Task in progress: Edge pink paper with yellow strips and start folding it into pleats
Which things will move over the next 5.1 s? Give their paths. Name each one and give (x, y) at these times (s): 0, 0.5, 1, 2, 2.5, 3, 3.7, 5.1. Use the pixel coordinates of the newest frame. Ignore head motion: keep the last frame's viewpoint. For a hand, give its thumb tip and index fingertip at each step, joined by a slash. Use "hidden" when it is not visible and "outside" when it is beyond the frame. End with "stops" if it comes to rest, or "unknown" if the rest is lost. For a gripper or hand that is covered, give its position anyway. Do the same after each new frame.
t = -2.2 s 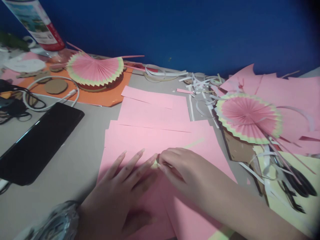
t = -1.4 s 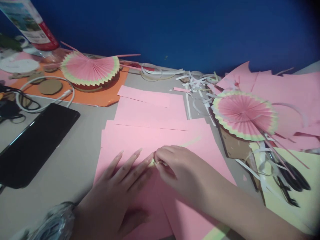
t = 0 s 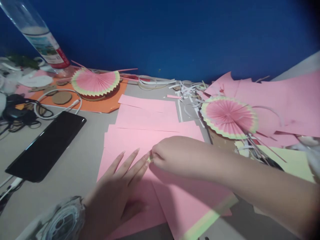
yellow paper strip: (150, 160) (172, 160) (194, 159) (166, 150) (163, 154) stops

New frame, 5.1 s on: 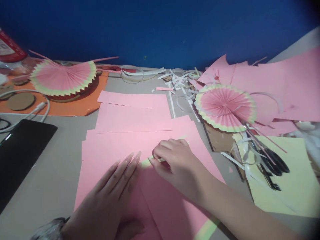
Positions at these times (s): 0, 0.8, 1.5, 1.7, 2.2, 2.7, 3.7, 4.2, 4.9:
left hand: (141, 218)/(142, 167) (134, 211)/(138, 170) (148, 209)/(151, 163) (150, 208)/(152, 164) (151, 211)/(150, 166) (152, 213)/(153, 165) (153, 211)/(154, 164) (154, 213)/(155, 166) (145, 197)/(150, 168)
right hand: (156, 158)/(161, 165) (154, 159)/(162, 166) (161, 156)/(162, 159) (165, 150)/(165, 153) (158, 151)/(163, 157) (161, 150)/(164, 157) (158, 150)/(162, 155) stops

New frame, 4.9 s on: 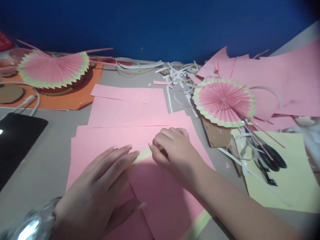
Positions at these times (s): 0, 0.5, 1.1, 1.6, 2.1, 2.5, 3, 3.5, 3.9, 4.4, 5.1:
pink paper sheet with yellow edge: (169, 188) (169, 188) (169, 188) (169, 188) (164, 187) (161, 187) (158, 187) (158, 187) (158, 187) (158, 188) (154, 188)
left hand: (138, 192)/(144, 163) (138, 185)/(142, 160) (142, 189)/(149, 151) unknown
right hand: (153, 145)/(156, 150) (153, 145)/(157, 150) (157, 141)/(161, 145) (161, 143)/(162, 147) (159, 144)/(160, 149) (153, 146)/(158, 152) (154, 144)/(156, 149) (154, 144)/(155, 148) (154, 144)/(155, 148) (159, 141)/(160, 146) (154, 144)/(157, 149)

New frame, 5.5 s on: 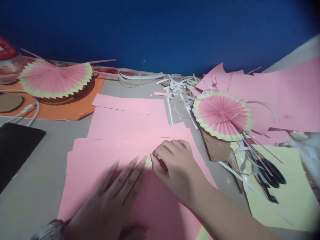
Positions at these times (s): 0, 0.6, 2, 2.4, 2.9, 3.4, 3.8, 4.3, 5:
left hand: (145, 219)/(147, 172) (143, 221)/(147, 174) (144, 220)/(145, 167) (143, 218)/(150, 171) (145, 223)/(145, 175) (149, 220)/(153, 168) (149, 217)/(151, 166) (144, 202)/(151, 166) (145, 207)/(153, 167)
right hand: (158, 156)/(158, 161) (158, 157)/(156, 162) (154, 156)/(156, 160) (162, 154)/(162, 158) (158, 152)/(159, 157) (157, 153)/(159, 157) (157, 153)/(158, 156) (157, 153)/(158, 155) (162, 154)/(163, 155)

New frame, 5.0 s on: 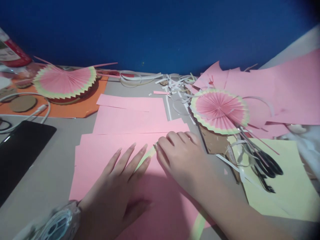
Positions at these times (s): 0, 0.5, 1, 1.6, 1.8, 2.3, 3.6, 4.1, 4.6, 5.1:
yellow paper strip: (147, 155) (150, 155) (150, 153) (147, 156) (148, 154) (148, 155) (148, 156) (144, 161) (147, 158) (141, 165)
left hand: (146, 194)/(152, 158) (148, 201)/(151, 161) (151, 194)/(154, 154) (149, 199)/(152, 159) (149, 200)/(152, 158) (151, 200)/(152, 158) (151, 198)/(153, 157) (150, 201)/(154, 163) (143, 189)/(147, 155) (135, 173)/(135, 173)
right hand: (161, 146)/(162, 148) (158, 146)/(160, 149) (156, 145)/(159, 149) (155, 152)/(154, 155) (156, 152)/(155, 153) (155, 152)/(155, 154) (156, 147)/(158, 151) (150, 151)/(153, 140) (160, 139)/(155, 137) (153, 152)/(158, 154)

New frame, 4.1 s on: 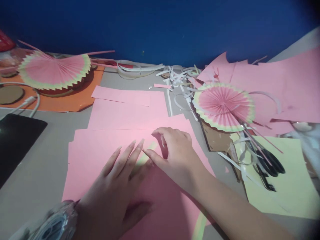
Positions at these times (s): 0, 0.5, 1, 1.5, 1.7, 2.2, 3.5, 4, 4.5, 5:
pink paper sheet with yellow edge: (154, 192) (156, 190) (154, 196) (153, 196) (153, 197) (153, 197) (148, 186) (147, 188) (143, 206) (142, 210)
yellow paper strip: (143, 159) (146, 156) (139, 164) (139, 161) (139, 163) (139, 163) (134, 148) (133, 152) (136, 164) (136, 169)
left hand: (148, 199)/(153, 161) (141, 188)/(146, 152) (133, 172)/(133, 172) (129, 168)/(123, 182) (130, 170)/(124, 183) (131, 170)/(126, 182) (121, 158)/(115, 168) (124, 159)/(122, 165) (132, 166)/(130, 178) (134, 162)/(129, 178)
right hand: (149, 149)/(153, 137) (160, 136)/(155, 134) (153, 150)/(158, 152) (154, 150)/(151, 159) (152, 155)/(152, 159) (153, 153)/(158, 162) (170, 130)/(175, 142) (166, 134)/(171, 145) (142, 158)/(152, 168) (140, 162)/(152, 173)

